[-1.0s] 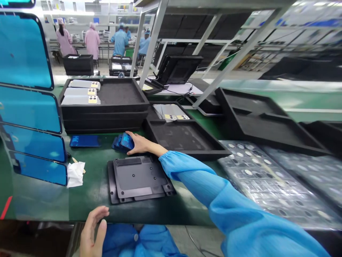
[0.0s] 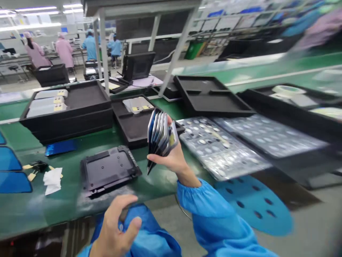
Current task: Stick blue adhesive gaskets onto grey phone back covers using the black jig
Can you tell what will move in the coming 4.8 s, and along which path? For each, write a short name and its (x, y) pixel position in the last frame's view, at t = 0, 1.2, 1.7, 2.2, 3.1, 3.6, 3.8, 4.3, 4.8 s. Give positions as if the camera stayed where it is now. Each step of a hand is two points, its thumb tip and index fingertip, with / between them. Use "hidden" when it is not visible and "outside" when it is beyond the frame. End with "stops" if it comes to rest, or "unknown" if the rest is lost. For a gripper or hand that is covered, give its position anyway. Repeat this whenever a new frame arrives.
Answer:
stack of grey phone back covers with blue film: (161, 137) (177, 164) (177, 171) (176, 194) (161, 226) (162, 217) (161, 219) (159, 218) (156, 218)
left hand: (135, 217)/(134, 199) (191, 189)/(171, 151) (186, 195)/(164, 147) (201, 216)/(155, 161) (146, 213)/(175, 236) (180, 235)/(146, 187) (182, 236)/(141, 188) (175, 228)/(141, 188) (172, 230)/(143, 189)

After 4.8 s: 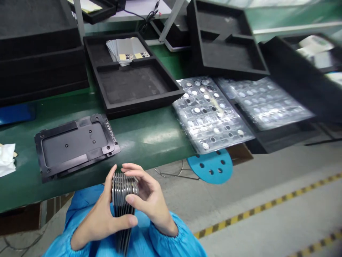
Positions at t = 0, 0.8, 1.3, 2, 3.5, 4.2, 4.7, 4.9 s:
stack of grey phone back covers with blue film: (124, 205) (123, 207) (122, 208) (124, 211) (118, 205) (121, 207) (123, 215) (121, 216)
left hand: (139, 219)/(116, 166) (137, 219)/(113, 166) (132, 212)/(109, 167) (135, 218)/(116, 169) (128, 214)/(126, 167) (130, 211)/(124, 167) (124, 209)/(125, 172) (125, 211)/(126, 173)
right hand: (125, 198)/(125, 176) (122, 193)/(120, 183) (118, 195)/(124, 186) (118, 197)/(128, 189) (113, 191)/(125, 188) (118, 189)/(127, 188) (122, 193)/(132, 196) (122, 192)/(131, 196)

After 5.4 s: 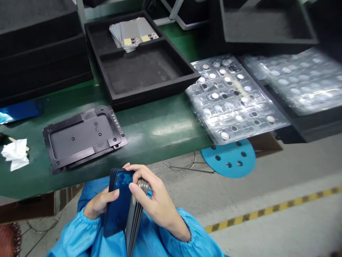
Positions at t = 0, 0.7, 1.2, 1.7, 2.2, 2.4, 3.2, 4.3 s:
stack of grey phone back covers with blue film: (126, 206) (129, 206) (129, 206) (129, 206) (129, 206) (126, 208) (118, 208) (120, 208)
left hand: (121, 190)/(136, 177) (139, 204)/(140, 170) (139, 205)/(138, 171) (140, 204)/(139, 172) (138, 204)/(139, 172) (127, 198)/(137, 180) (122, 195)/(131, 173) (124, 195)/(123, 164)
right hand: (128, 183)/(135, 189) (131, 178)/(129, 178) (128, 180)/(129, 181) (127, 181)/(129, 182) (127, 179)/(128, 182) (134, 184)/(124, 178) (129, 177)/(119, 175) (131, 181)/(125, 179)

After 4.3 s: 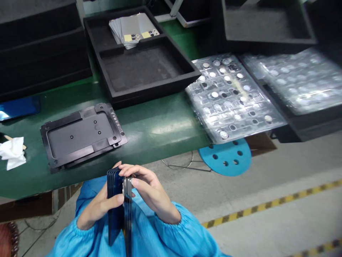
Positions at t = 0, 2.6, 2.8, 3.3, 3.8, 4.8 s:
stack of grey phone back covers with blue film: (120, 207) (96, 219) (75, 230) outside (91, 248) (104, 246)
left hand: (124, 194)/(122, 163) (75, 199)/(89, 173) (53, 218)/(82, 197) unknown
right hand: (131, 180)/(125, 178) outside/(115, 193) (133, 244)/(135, 194) outside outside/(96, 229) (108, 232)/(93, 208)

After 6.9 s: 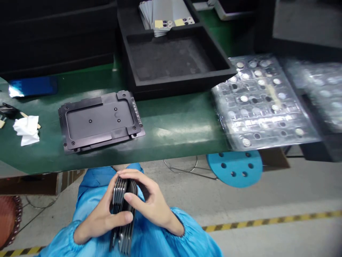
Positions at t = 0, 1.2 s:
right hand: (123, 193)/(118, 178) (121, 187)/(114, 180)

